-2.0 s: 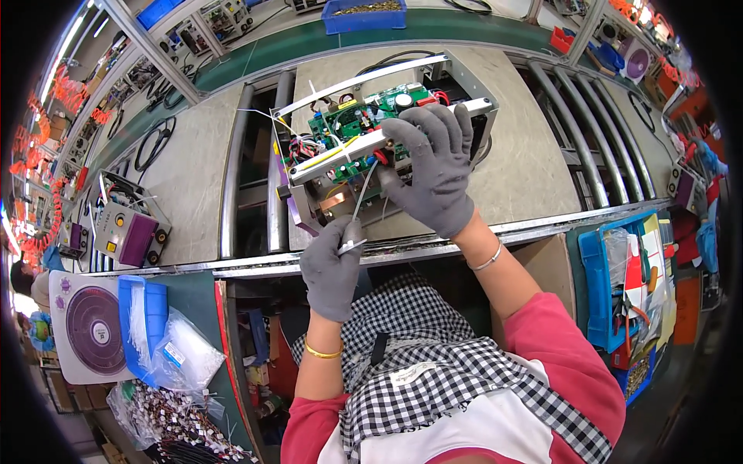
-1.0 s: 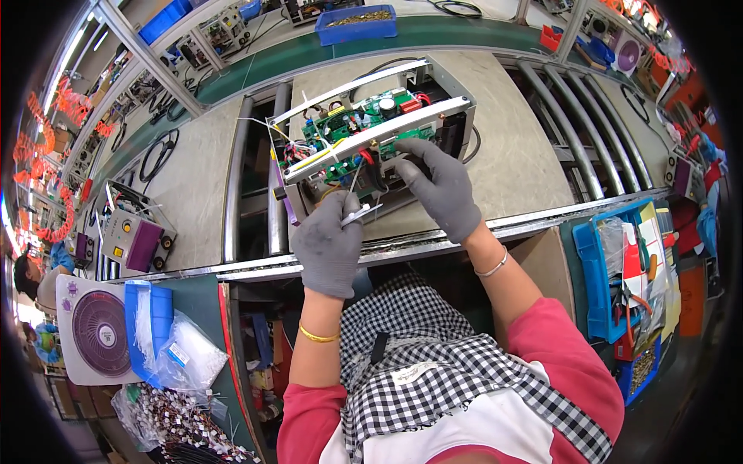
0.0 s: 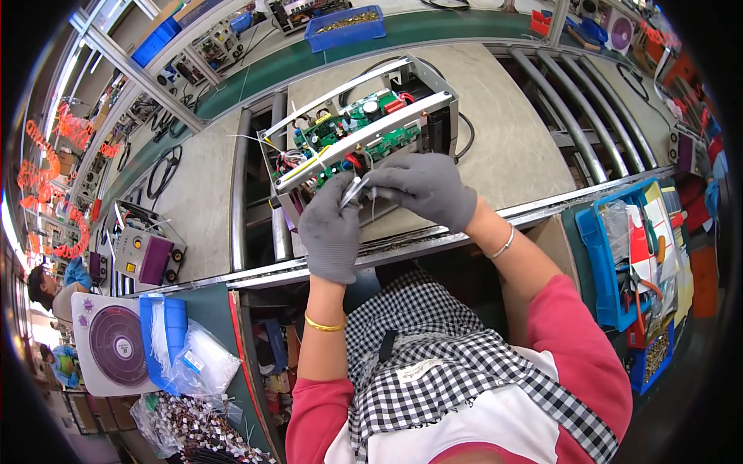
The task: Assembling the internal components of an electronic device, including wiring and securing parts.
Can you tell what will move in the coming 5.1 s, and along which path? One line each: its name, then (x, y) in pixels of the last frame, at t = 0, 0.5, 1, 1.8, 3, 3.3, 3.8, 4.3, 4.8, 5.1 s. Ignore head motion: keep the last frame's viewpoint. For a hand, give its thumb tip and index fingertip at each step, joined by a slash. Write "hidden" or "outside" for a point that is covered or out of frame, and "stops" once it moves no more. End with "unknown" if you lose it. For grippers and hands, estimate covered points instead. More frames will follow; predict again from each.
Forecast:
open purple and grey welder chassis: (354, 142) (354, 142) (354, 142) (354, 142) (379, 147) (462, 157) (558, 120) stops
open purple and grey welder chassis: (146, 246) (146, 246) (146, 246) (146, 246) (146, 246) (146, 246) (146, 246) (142, 254) (157, 243) (179, 221)
beige pallet board: (427, 142) (427, 142) (427, 142) (427, 142) (422, 144) (433, 128) (508, 87) stops
beige pallet board: (192, 205) (192, 205) (192, 205) (192, 205) (192, 205) (192, 205) (192, 205) (190, 202) (204, 202) (230, 183)
small bunch of white cable ties: (352, 191) (341, 192) (340, 193) (363, 215) (271, 189) (384, 174) hidden hidden hidden (202, 240)
left hand: (353, 194)/(348, 179) (352, 185)/(347, 177) (351, 186)/(346, 178) (360, 205)/(359, 188) (287, 181)/(274, 162) (386, 185)/(376, 151) (153, 232)/(137, 229) (153, 272)/(147, 265) (164, 257)/(167, 259) (204, 240)/(203, 233)
right hand: (381, 193)/(372, 180) (378, 185)/(371, 178) (382, 176)/(383, 167) (368, 178)/(375, 164) (441, 150)/(457, 169) (429, 263)/(430, 280) (306, 276)/(315, 281) (315, 278)/(324, 280) (322, 271)/(331, 271) (289, 240)/(300, 239)

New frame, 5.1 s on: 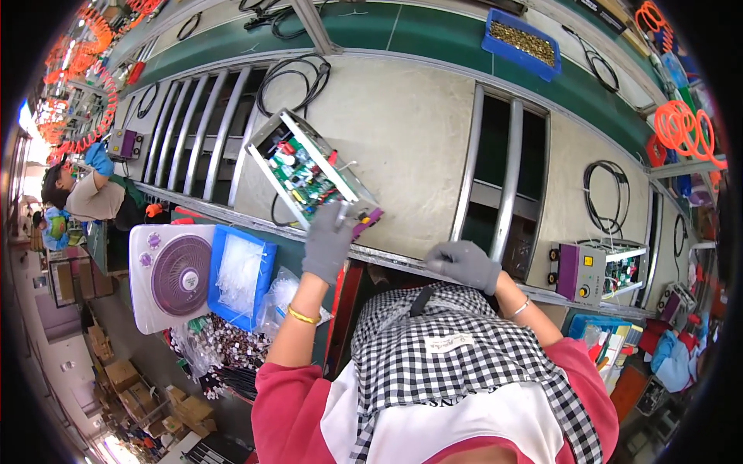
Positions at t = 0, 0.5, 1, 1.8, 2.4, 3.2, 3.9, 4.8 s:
open purple and grey welder chassis: (313, 177) (409, 196) (437, 208) stops
coiled black power cord: (294, 85) (294, 85) (372, 100) (388, 88) (403, 88) (403, 93) (407, 99) (412, 80)
beige pallet board: (366, 153) (423, 152) (439, 156) stops
small bunch of white cable ties: (341, 216) (404, 198) (391, 148) (373, 89) (383, 101) (383, 103) (391, 106) hidden
white cable tie: hidden hidden hidden hidden hidden (395, 81) (393, 81) (373, 70)
left hand: (346, 218)/(343, 208) (391, 200)/(404, 170) (340, 106)/(323, 104) (385, 89)/(380, 75) (395, 100)/(390, 84) (395, 103)/(393, 86) (396, 104)/(392, 89) (393, 82)/(391, 74)
right hand: (431, 265)/(430, 259) (424, 187)/(420, 187) (477, 113)/(476, 126) (395, 64)/(400, 63) (400, 85)/(406, 79) (400, 96)/(396, 84) (399, 91)/(397, 83) (486, 152)/(477, 166)

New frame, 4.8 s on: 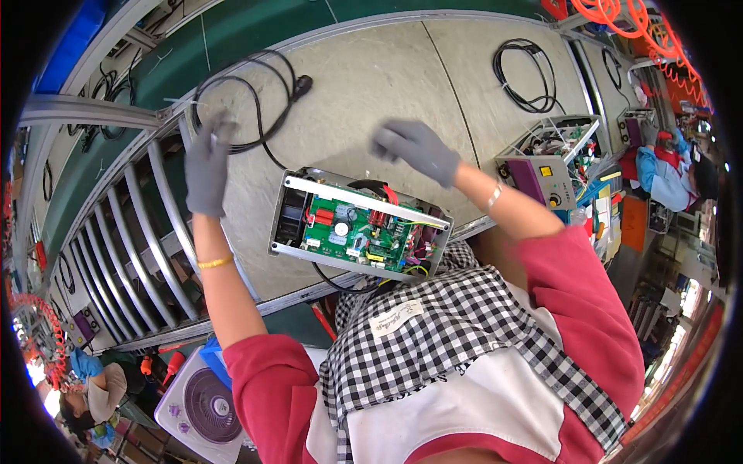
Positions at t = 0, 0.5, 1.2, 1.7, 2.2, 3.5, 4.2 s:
coiled black power cord: (247, 102) (238, 171) stops
small bunch of white cable ties: hidden hidden (334, 251) (364, 174) hidden (342, 154) (354, 164)
white cable tie: hidden hidden hidden (404, 84) (368, 133) (372, 152) hidden
left hand: (228, 127)/(222, 115) (264, 182)/(280, 173) (365, 261)/(370, 244) (379, 179)/(363, 165) (371, 162)/(364, 161) (359, 162)/(354, 154) (373, 174)/(368, 165)
right hand: (375, 136)/(374, 152) (425, 148)/(423, 183) (345, 253)/(337, 239) (412, 65)/(397, 63) (370, 110)/(359, 108) (368, 172)/(368, 154) (375, 155)/(373, 148)

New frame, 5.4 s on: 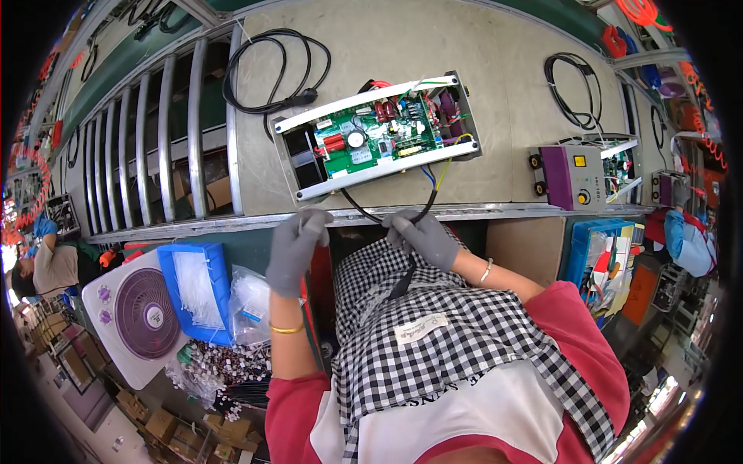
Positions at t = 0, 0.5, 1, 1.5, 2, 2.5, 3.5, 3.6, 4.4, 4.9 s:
open purple and grey welder chassis: (376, 137) (376, 137) (376, 137) (376, 137) (376, 137) (376, 137) (371, 147) (359, 143) (357, 146) (365, 150)
beige pallet board: (366, 104) (366, 104) (366, 104) (366, 104) (366, 104) (366, 104) (379, 121) (375, 124) (415, 189) (415, 189)
small bunch of white cable ties: hidden hidden (350, 209) (346, 210) (349, 210) (349, 209) (349, 207) (341, 202) (390, 173) (442, 169)
left hand: (316, 214)/(322, 214) (346, 220)/(355, 226) (359, 201)/(354, 214) (351, 209)/(339, 200) (348, 211)/(343, 198) (360, 215)/(356, 208) (356, 199)/(348, 188) (350, 197)/(344, 186) (405, 172)/(401, 162) (422, 124)/(430, 134)
right hand: (394, 220)/(383, 224) (410, 232)/(397, 234) (416, 160)/(414, 154) (415, 151)/(415, 151) (424, 164)/(418, 175) (408, 178)/(399, 175) (426, 158)/(423, 157) (419, 155)/(421, 152) (418, 131)/(434, 104) (432, 137)/(441, 114)

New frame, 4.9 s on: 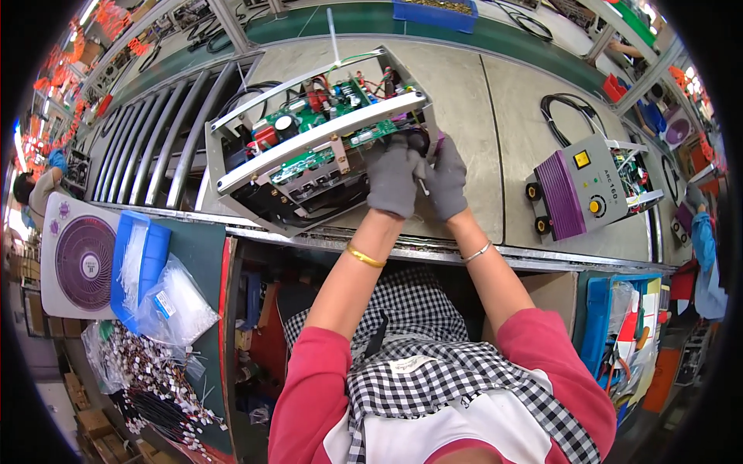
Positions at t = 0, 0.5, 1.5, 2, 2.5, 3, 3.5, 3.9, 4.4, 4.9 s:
small bunch of white cable ties: (423, 186) (321, 219) hidden hidden hidden hidden hidden hidden hidden hidden
left hand: (400, 131)/(410, 142) (344, 202)/(360, 194) (313, 218)/(305, 222) (309, 219)/(299, 217) (311, 219)/(308, 221) (295, 233)/(289, 227) (296, 224)/(289, 226) (289, 225)/(297, 221) (292, 222)/(296, 215) (295, 222)/(302, 217)
right hand: (418, 156)/(429, 130) (398, 233)/(390, 246) (353, 194)/(349, 186) (329, 198)/(325, 190) (325, 204)/(318, 195) (330, 209)/(325, 197) (308, 226)/(316, 217) stops

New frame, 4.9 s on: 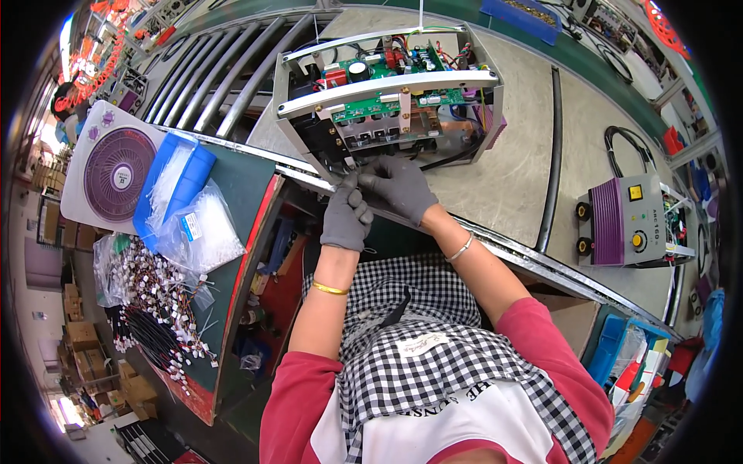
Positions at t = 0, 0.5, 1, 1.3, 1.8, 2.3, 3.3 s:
left hand: (348, 176)/(356, 173) (352, 187)/(306, 171) (354, 179)/(324, 159) (354, 176)/(320, 159) (349, 168)/(311, 158) (358, 170)/(317, 155) (348, 190)/(321, 167)
right hand: (364, 178)/(370, 175) (365, 181)/(364, 179) (368, 169)/(368, 167) (366, 166)/(367, 166) (356, 164)/(357, 161) (368, 155)/(366, 159) (376, 168)/(374, 175)

